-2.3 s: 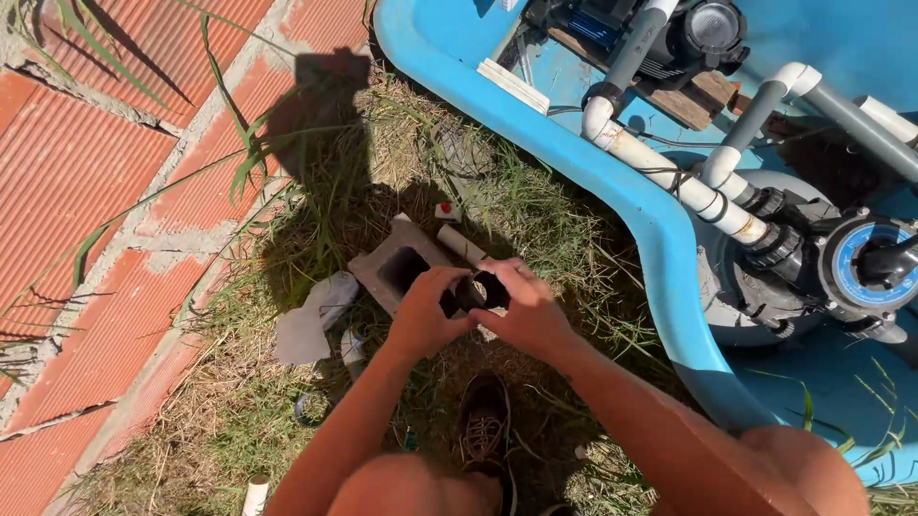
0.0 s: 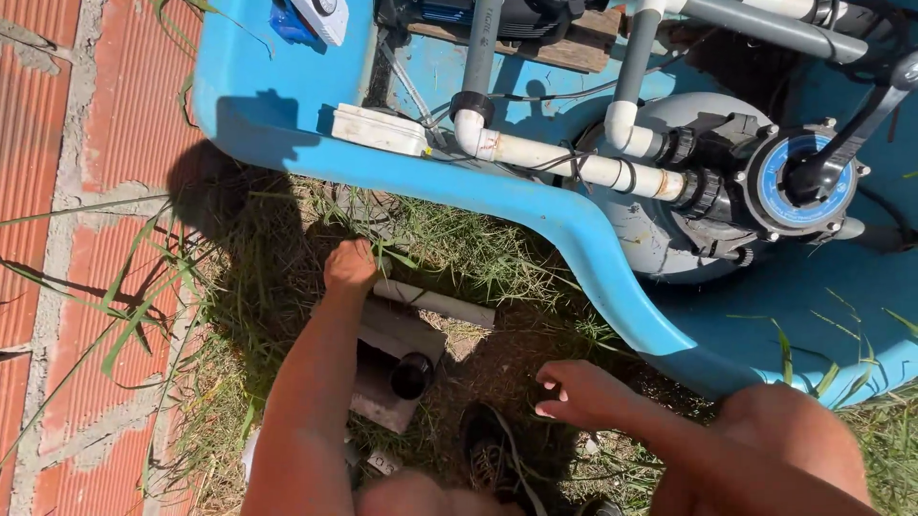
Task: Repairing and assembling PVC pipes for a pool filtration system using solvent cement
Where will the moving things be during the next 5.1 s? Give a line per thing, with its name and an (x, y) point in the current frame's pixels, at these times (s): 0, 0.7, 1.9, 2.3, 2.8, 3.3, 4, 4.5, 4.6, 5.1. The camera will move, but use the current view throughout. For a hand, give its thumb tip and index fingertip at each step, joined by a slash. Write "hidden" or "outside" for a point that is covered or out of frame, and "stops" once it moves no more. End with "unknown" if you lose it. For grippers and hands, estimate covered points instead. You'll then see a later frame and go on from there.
white PVC pipe with black lettering: (430, 301) (483, 318) outside outside outside (428, 483) (424, 455) (440, 391) (447, 377) (429, 369)
green lighter: (414, 506) (414, 506) hidden hidden outside (497, 482) (585, 437) (600, 374) (582, 338) outside
left hand: (366, 266)/(368, 265) (356, 281)/(346, 273) outside outside/(411, 507) outside/(380, 515) (476, 504)/(446, 448) (499, 471)/(474, 406) (499, 413)/(486, 364) (507, 387)/(473, 352) (444, 306)/(453, 314)
right hand: (535, 403)/(537, 384) (520, 331)/(524, 331) outside/(510, 496) (533, 514)/(533, 490) outside/(467, 504) (497, 438)/(490, 415) (542, 441)/(517, 398) (583, 392)/(554, 321) (588, 341)/(557, 304) outside/(594, 488)

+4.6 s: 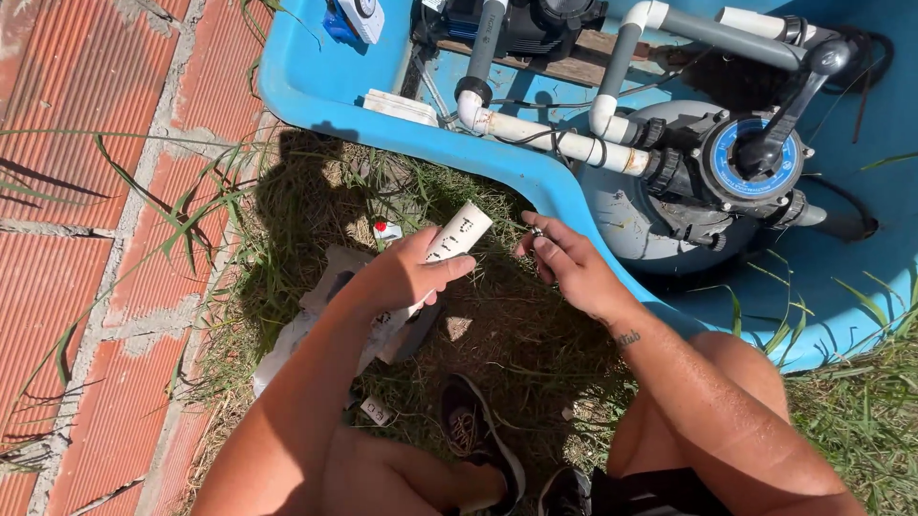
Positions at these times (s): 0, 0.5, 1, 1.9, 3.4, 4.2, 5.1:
white PVC pipe with black lettering: (427, 269) (412, 267) (442, 271) (428, 267) (437, 217) (429, 267) (411, 280)
green lighter: (535, 238) (559, 422) outside (559, 267) (549, 283) (577, 254) (530, 263)
left hand: (468, 261)/(450, 252) (425, 195)/(437, 219) (491, 225)/(479, 222) (471, 281)/(472, 249) (380, 176)/(415, 158) (462, 287)/(458, 246) (448, 294)/(440, 259)
right hand: (541, 244)/(521, 219) (551, 418)/(550, 394) (651, 487)/(626, 458) (559, 260)/(536, 248) (521, 287)/(508, 290) (564, 259)/(547, 247) (525, 248)/(507, 240)

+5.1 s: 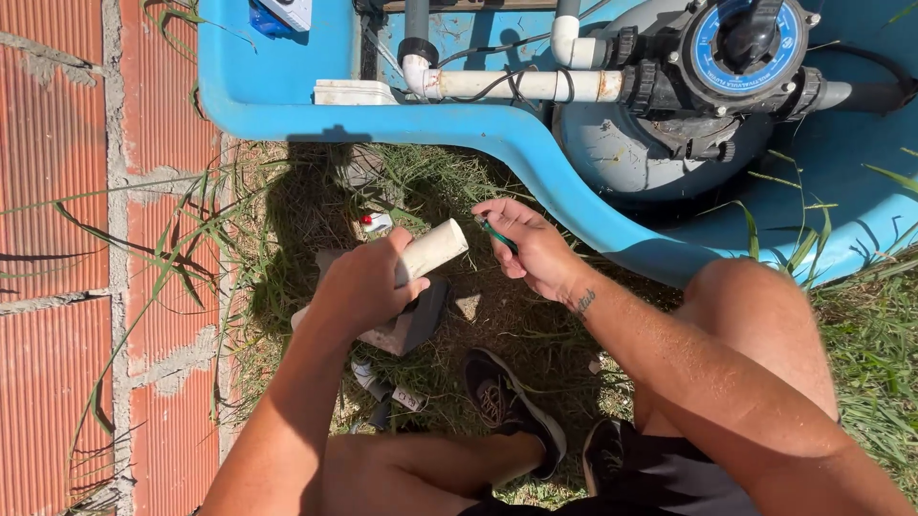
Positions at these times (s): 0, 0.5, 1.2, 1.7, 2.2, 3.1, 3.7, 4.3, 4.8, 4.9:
white PVC pipe with black lettering: (382, 278) (360, 379) (372, 391) (364, 390) (361, 391) (360, 389) (360, 387) (361, 379) (351, 377) (352, 377)
green lighter: (496, 234) (427, 343) (443, 355) (438, 353) (438, 359) (441, 357) (440, 354) (444, 345) stops
left hand: (422, 284)/(409, 249) (388, 382)/(372, 370) (414, 383)/(386, 368) (406, 381)/(374, 363) (404, 381)/(372, 361) (390, 388)/(372, 356) (389, 384)/(369, 354) (388, 373)/(369, 344) (381, 366)/(365, 340) (381, 366)/(365, 342)
right hand: (493, 217)/(475, 212) (418, 331)/(403, 339) (434, 344)/(425, 348) (430, 342)/(422, 348) (431, 344)/(425, 352) (429, 342)/(425, 352) (428, 340)/(423, 350) (435, 330)/(428, 338) stops

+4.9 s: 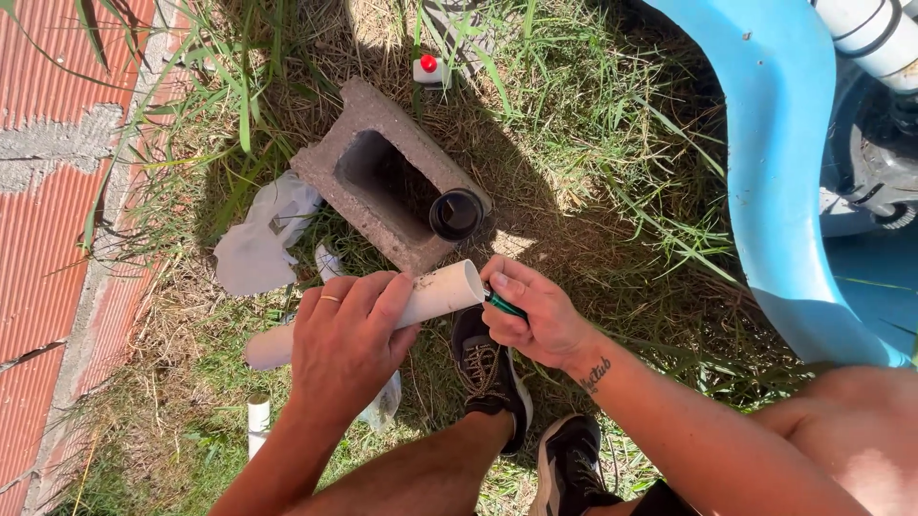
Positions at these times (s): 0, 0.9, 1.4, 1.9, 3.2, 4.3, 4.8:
left hand: (410, 309)/(409, 273) (402, 305)/(402, 281) (423, 327)/(406, 266) (419, 321)/(405, 265) (414, 308)/(403, 274) stops

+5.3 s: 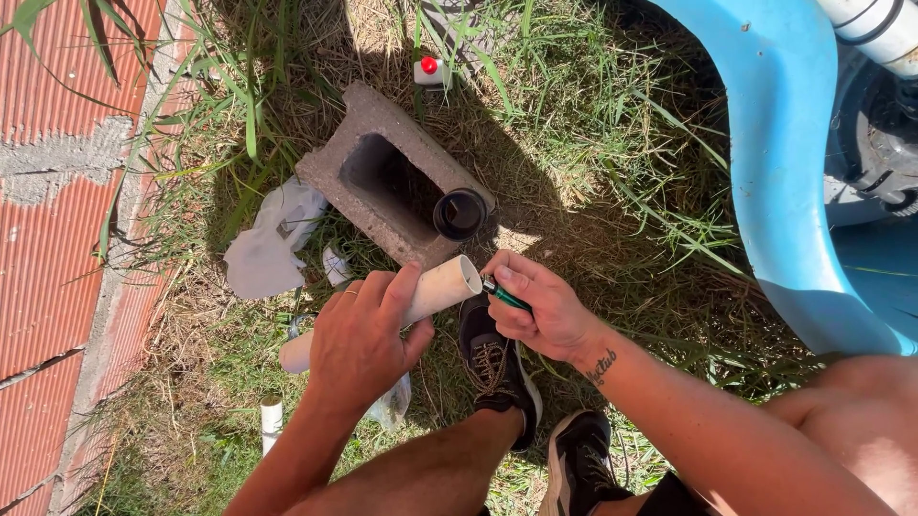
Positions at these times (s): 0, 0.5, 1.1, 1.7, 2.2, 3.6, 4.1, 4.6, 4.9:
white PVC pipe with black lettering: (382, 314) (375, 302) (365, 302) (305, 261) (320, 211) outside outside outside outside
small white solvent cement bottle: (432, 72) (432, 72) (432, 72) (432, 72) (440, 84) outside outside outside outside
green lighter: (506, 295) (506, 293) (500, 292) (440, 129) (442, 117) hidden hidden hidden hidden
left hand: (424, 314)/(413, 264) (409, 301)/(411, 254) (401, 303)/(402, 248) (339, 262)/(318, 192) (354, 211)/(331, 168) (547, 37)/outside outside outside outside
right hand: (502, 270)/(486, 274) (501, 269)/(487, 272) (496, 266)/(479, 257) (429, 102)/(447, 67) (468, 87)/(450, 103) (705, 28)/outside outside outside outside

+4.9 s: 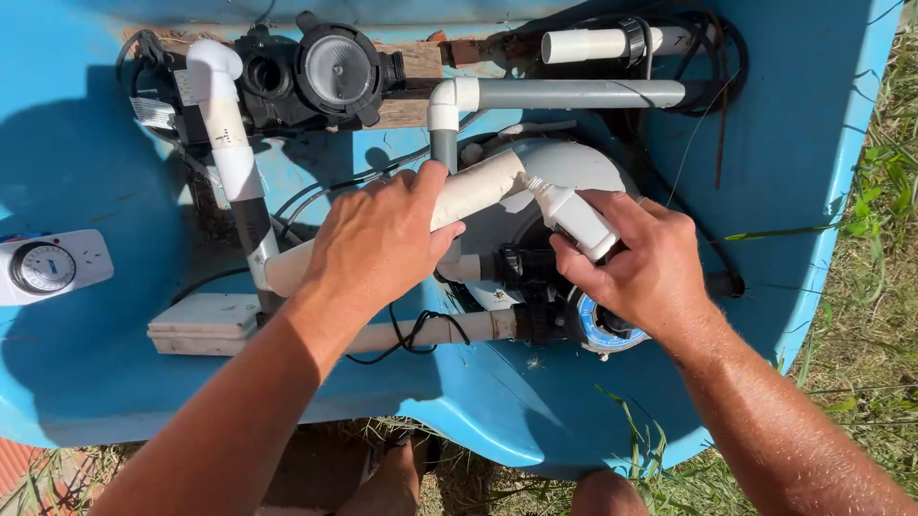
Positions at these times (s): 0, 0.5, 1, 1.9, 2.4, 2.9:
white PVC pipe with black lettering: (397, 224) (400, 231) (416, 243) (439, 242) (461, 232) (468, 231)
small white solvent cement bottle: (577, 221) (586, 234) (591, 228) (614, 227) (632, 227) (635, 227)
left hand: (447, 229)/(437, 181) (447, 236)/(441, 186) (461, 245)/(452, 194) (488, 244)/(468, 194) (498, 260)/(477, 188) (511, 245)/(481, 218)
right hand: (556, 240)/(575, 199) (565, 248)/(587, 217) (564, 241)/(590, 210) (578, 243)/(611, 209) (592, 245)/(623, 212) (603, 244)/(619, 213)

